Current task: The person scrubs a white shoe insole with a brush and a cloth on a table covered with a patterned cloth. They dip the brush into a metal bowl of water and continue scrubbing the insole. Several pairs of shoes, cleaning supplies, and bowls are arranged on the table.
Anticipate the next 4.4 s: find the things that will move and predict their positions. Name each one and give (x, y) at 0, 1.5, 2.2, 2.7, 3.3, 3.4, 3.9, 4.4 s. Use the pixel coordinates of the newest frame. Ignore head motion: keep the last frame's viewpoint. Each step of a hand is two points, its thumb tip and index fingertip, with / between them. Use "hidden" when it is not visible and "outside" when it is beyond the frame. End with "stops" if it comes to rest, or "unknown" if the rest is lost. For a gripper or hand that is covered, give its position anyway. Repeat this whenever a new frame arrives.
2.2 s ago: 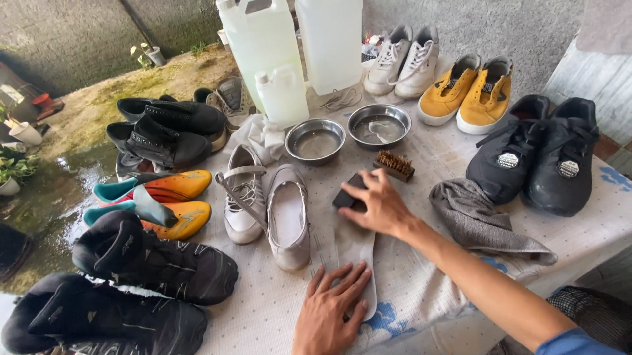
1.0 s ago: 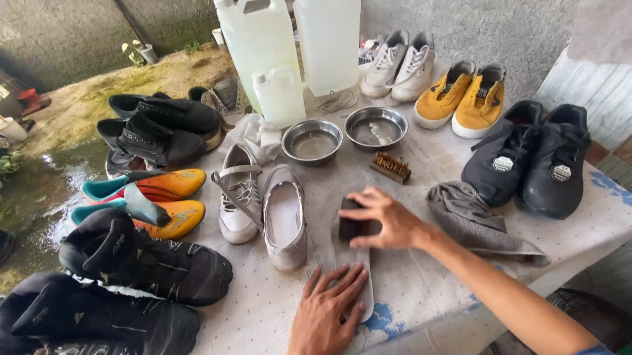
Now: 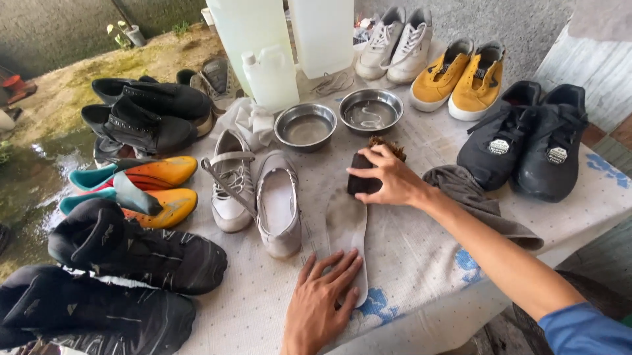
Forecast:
black scrubbing brush: (363, 175) (336, 211) (331, 218) (337, 190) (336, 204) (334, 216) (334, 216) (341, 193)
right hand: (358, 198)/(349, 171) (333, 237)/(320, 203) (336, 246)/(316, 212) (329, 212)/(324, 181) (330, 228)/(324, 195) (332, 243)/(321, 210) (327, 243)/(322, 207) (325, 214)/(335, 180)

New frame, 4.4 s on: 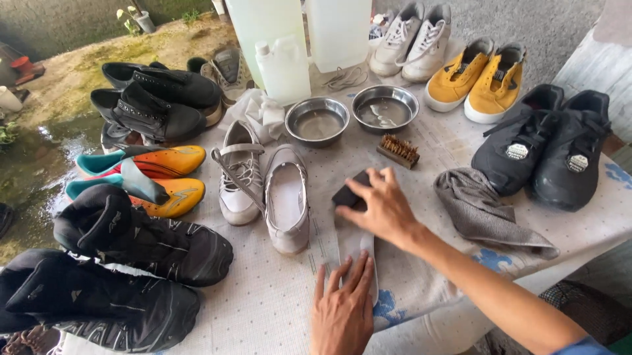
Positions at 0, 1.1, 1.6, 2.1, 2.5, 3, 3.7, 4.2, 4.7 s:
black scrubbing brush: (353, 191) (369, 203) (340, 196) (332, 205) (339, 184) (343, 182) (348, 178) (332, 217) (343, 186)
white shoe insole: (355, 247) (370, 246) (367, 245) (364, 249) (365, 243) (354, 243) (337, 248) (340, 253) (344, 252)
left hand: (368, 293)/(372, 258) (422, 292)/(389, 254) (419, 294)/(387, 251) (418, 291)/(386, 251) (418, 287)/(388, 250) (394, 299)/(374, 253) (352, 310)/(352, 258) (355, 313)/(358, 261) (358, 310)/(365, 269)
right hand: (335, 211)/(347, 177) (360, 231)/(358, 195) (327, 217)/(334, 182) (325, 220)/(328, 184) (329, 205)/(329, 173) (341, 204)/(330, 173) (342, 200)/(335, 168) (337, 248)/(314, 210) (337, 210)/(331, 178)

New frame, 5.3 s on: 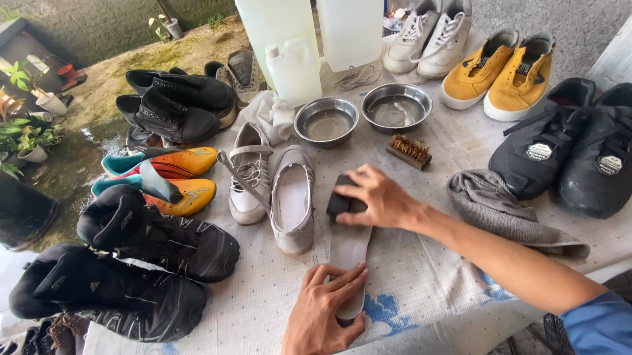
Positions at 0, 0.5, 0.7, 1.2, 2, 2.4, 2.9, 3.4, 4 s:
black scrubbing brush: (344, 198) (336, 218) (346, 188) (341, 218) (346, 198) (339, 221) (350, 188) (344, 219) (363, 203)
right hand: (339, 222)/(335, 189) (332, 249)/(326, 210) (337, 210)/(340, 176) (343, 249)/(328, 209) (339, 224)/(338, 186) (340, 252)/(328, 212) (339, 209)/(343, 176) (347, 250)/(330, 211) (358, 230)/(348, 192)

